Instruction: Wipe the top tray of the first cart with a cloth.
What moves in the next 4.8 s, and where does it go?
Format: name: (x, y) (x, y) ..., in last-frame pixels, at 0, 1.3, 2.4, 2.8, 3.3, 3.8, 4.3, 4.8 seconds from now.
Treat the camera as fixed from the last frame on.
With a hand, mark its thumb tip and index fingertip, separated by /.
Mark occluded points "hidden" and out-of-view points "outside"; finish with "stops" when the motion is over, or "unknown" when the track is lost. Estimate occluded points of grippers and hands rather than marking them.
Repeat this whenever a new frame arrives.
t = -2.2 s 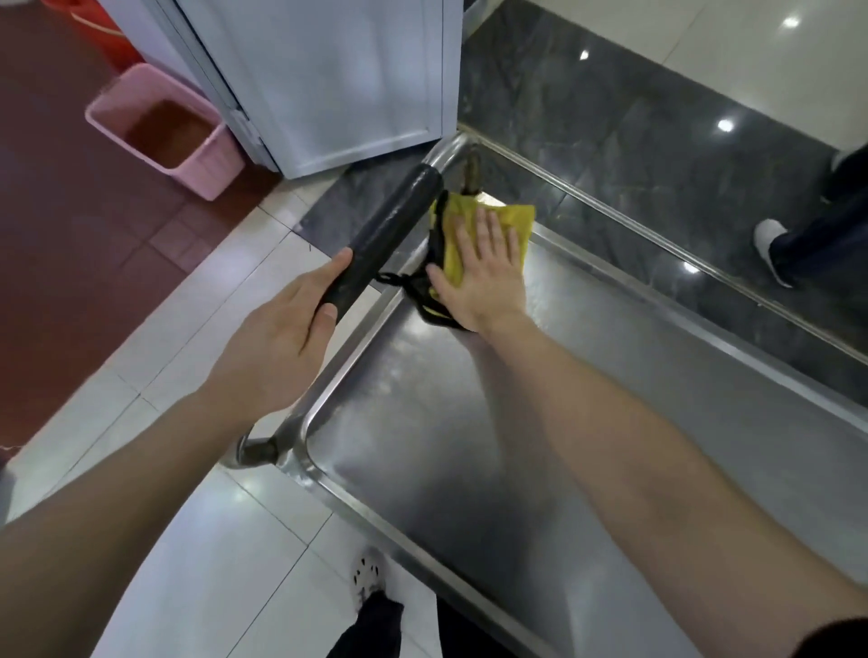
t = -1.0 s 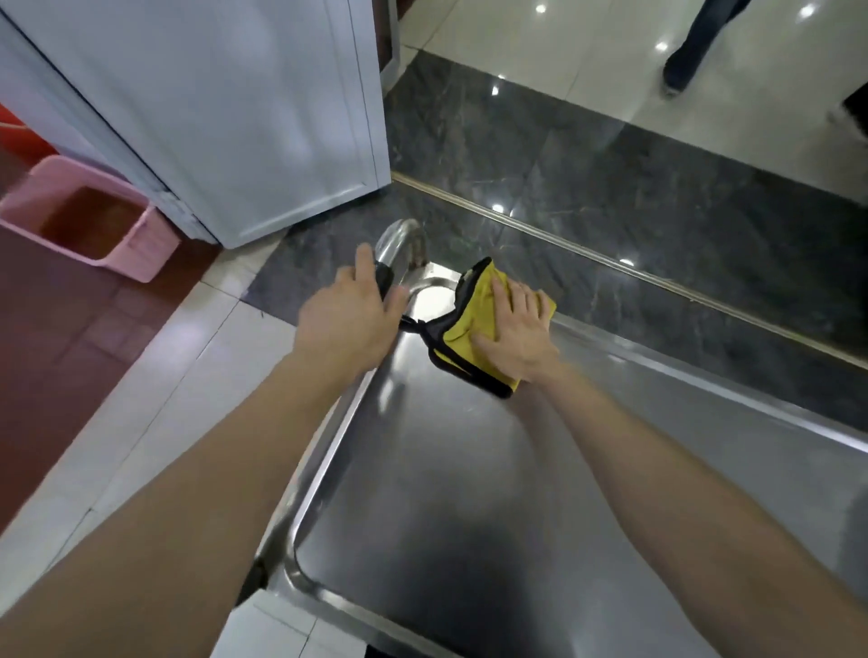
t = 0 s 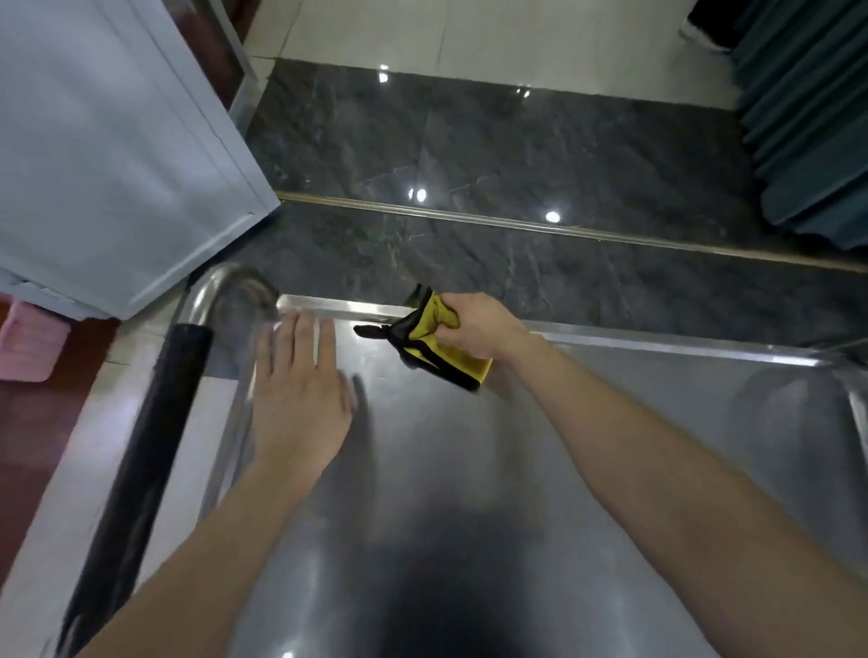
yellow cloth with black trim: (437, 339) (848, 403) outside outside outside outside (322, 566) (287, 355)
left hand: (334, 372)/(313, 321) (703, 510)/(737, 409) (674, 601)/(683, 561) outside outside outside/(21, 609) (122, 551)/(130, 488) (132, 546)/(119, 485)
right hand: (438, 333)/(449, 329) (851, 390)/outside outside outside outside outside/(253, 653) (315, 540)/(357, 517) (285, 376)/(287, 357)

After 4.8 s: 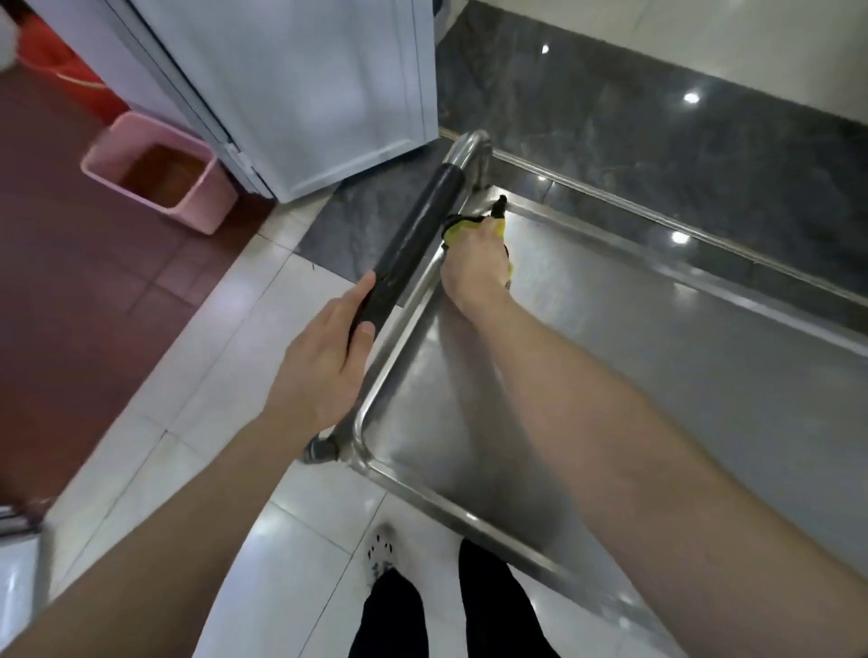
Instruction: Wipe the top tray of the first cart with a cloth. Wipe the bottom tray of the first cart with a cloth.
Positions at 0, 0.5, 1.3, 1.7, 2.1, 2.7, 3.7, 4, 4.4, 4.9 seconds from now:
yellow cloth with black trim: (475, 237) (357, 435) outside (463, 518) (462, 459) (439, 449) (446, 368) (415, 440) (417, 437) (424, 442)
left hand: (361, 322)/(363, 272) (355, 315)/(365, 269) (392, 645)/(408, 584) (379, 515)/(374, 506) (375, 451)/(372, 431) (375, 435)/(369, 434) (375, 440)/(371, 429) stops
right hand: (470, 253)/(470, 242) (371, 456)/(375, 436) (403, 641)/(417, 603) (463, 528)/(468, 518) (456, 469)/(467, 447) (428, 455)/(436, 425) (433, 372)/(442, 347) (405, 444)/(402, 413) (404, 441)/(407, 410) (407, 448)/(413, 415)

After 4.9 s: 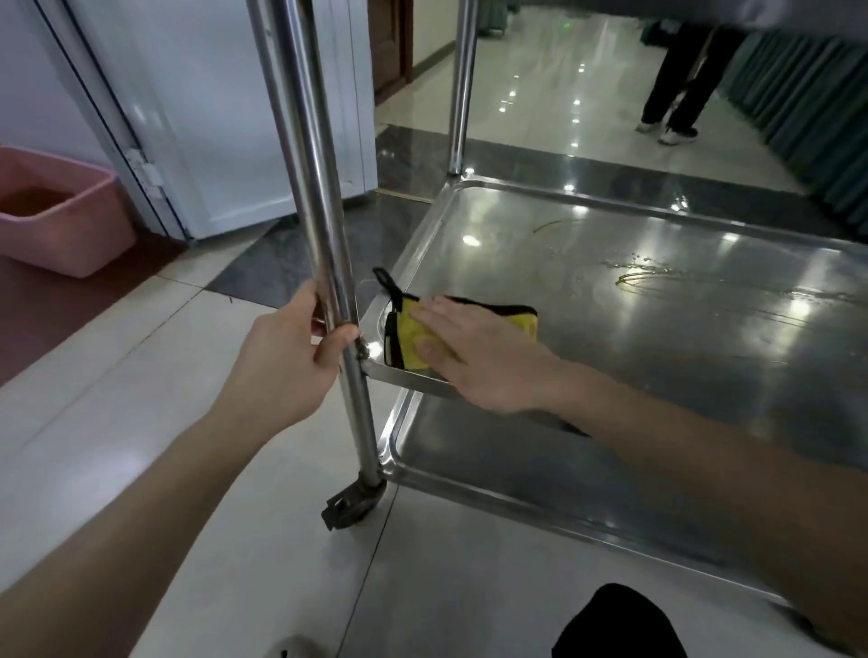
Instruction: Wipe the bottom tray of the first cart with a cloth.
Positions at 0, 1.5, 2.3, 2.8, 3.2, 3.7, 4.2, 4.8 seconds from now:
yellow cloth with black trim: (448, 334) (566, 255) (674, 394) (676, 309) (710, 281) (726, 347) outside (819, 342)
left hand: (351, 325)/(341, 305) (464, 323)/(453, 281) (577, 322)/(548, 281) (622, 341)/(588, 300) (623, 345)/(587, 305) (619, 344)/(586, 305) (768, 370)/(715, 329) (752, 378)/(700, 342)
right hand: (419, 336)/(417, 297) (551, 246)/(556, 247) (664, 402)/(629, 359) (663, 305)/(651, 285) (697, 280)/(688, 267) (708, 334)/(699, 308) (840, 426)/(826, 386) (796, 328)/(787, 304)

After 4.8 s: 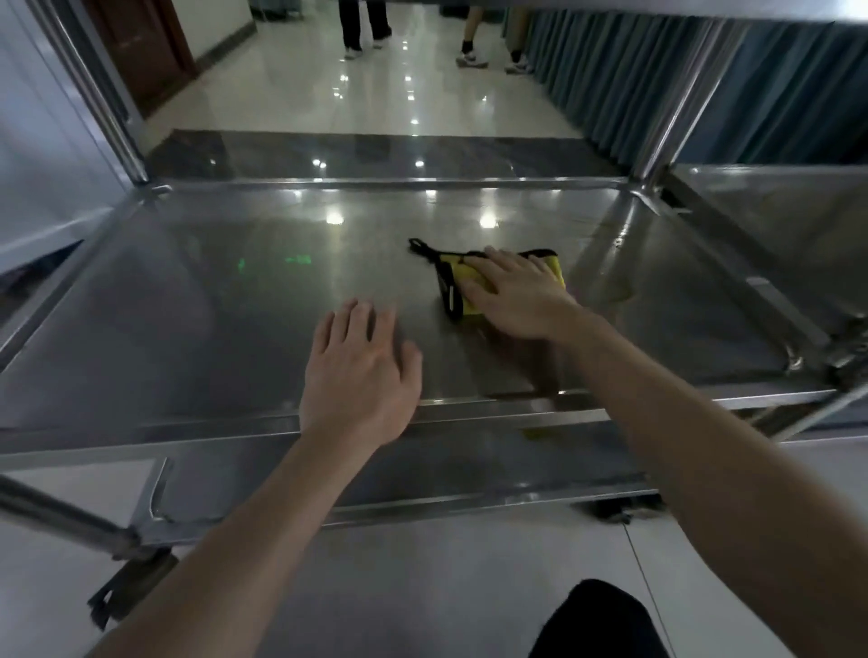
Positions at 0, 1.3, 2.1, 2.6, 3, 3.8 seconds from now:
yellow cloth with black trim: (492, 282) (580, 322) (656, 356) (678, 325) (669, 268) (639, 234)
left hand: (407, 339)/(385, 312) (476, 328)/(447, 296) (530, 329)/(511, 317) (539, 324)/(513, 324) (608, 342)/(564, 338) (599, 344)/(562, 334)
right hand: (462, 276)/(470, 252) (555, 319)/(548, 286) (641, 364)/(617, 327) (659, 322)/(645, 296) (644, 257)/(639, 245) (615, 225)/(616, 218)

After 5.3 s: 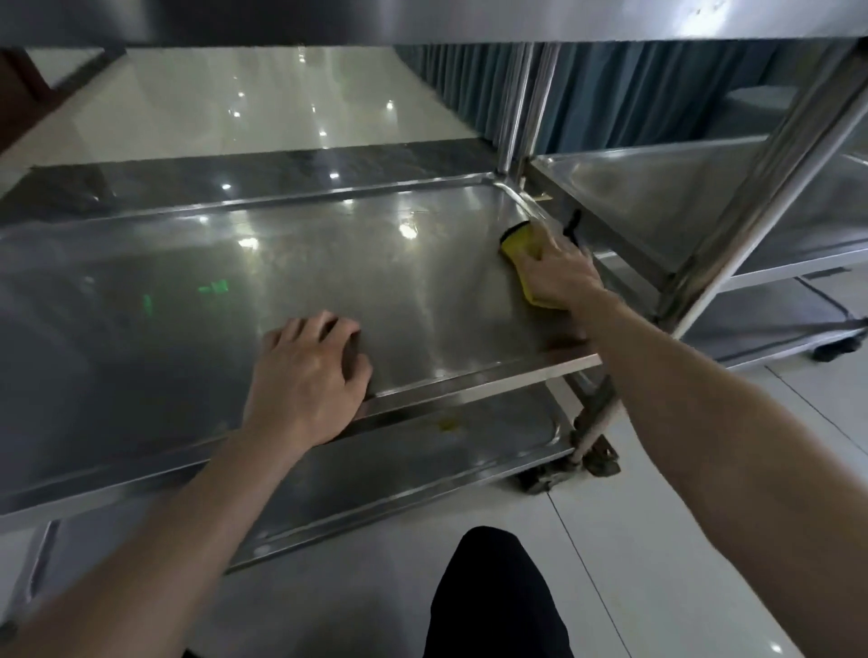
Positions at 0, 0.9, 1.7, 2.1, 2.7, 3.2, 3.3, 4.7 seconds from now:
yellow cloth with black trim: (538, 263) (486, 246) (418, 300) (559, 289) (527, 314) (526, 307) (395, 337) (222, 295)
left hand: (360, 356)/(348, 338) (360, 354)/(351, 336) (350, 347)/(330, 325) (348, 352)/(321, 345) (336, 346)/(318, 353) (227, 373)/(231, 355) (161, 385)/(168, 369) (205, 380)/(173, 366)
right hand: (517, 247)/(535, 222) (462, 234)/(471, 221) (390, 296)/(397, 267) (530, 283)/(546, 257) (501, 307)/(508, 279) (497, 308)/(526, 278) (359, 342)/(386, 302) (182, 296)/(196, 271)

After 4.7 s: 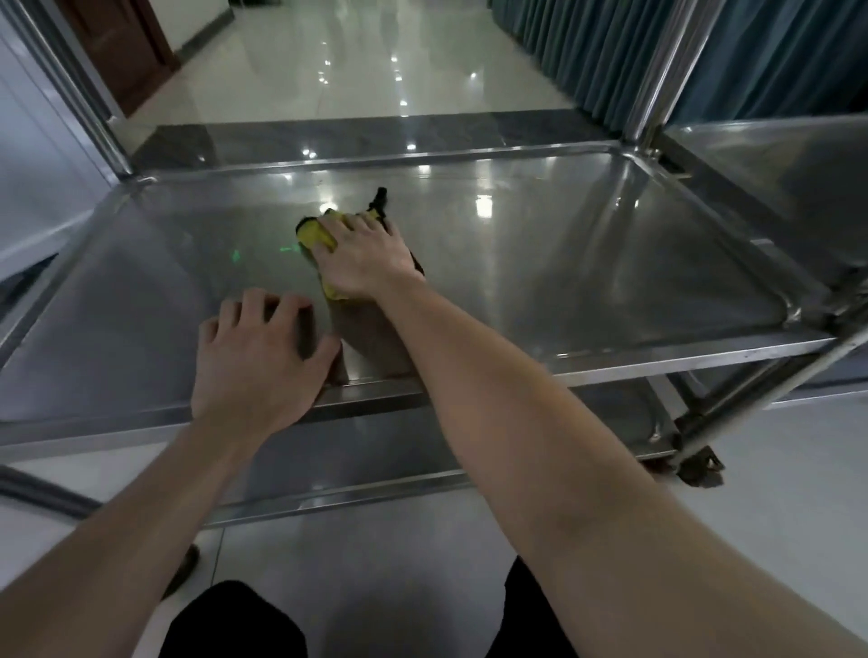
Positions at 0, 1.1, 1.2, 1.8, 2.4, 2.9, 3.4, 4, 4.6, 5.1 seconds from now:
yellow cloth with black trim: (346, 250) (551, 222) (432, 235) (585, 272) (681, 273) (663, 246) (535, 247) (268, 332) (212, 256) (352, 226)
left hand: (337, 329)/(306, 312) (326, 326)/(302, 312) (321, 325)/(302, 312) (311, 325)/(301, 311) (321, 331)/(296, 314) (449, 317)/(430, 308) (434, 314)/(418, 300) (146, 337)/(142, 334) (158, 348)/(156, 333) (155, 342)/(159, 332)
right hand: (314, 247)/(323, 225) (525, 216)/(547, 202) (408, 226)/(424, 207) (558, 260)/(581, 238) (650, 267)/(672, 245) (650, 230)/(665, 209) (523, 235)/(529, 205) (253, 343)/(249, 296) (194, 261)/(201, 232) (321, 226)/(357, 202)

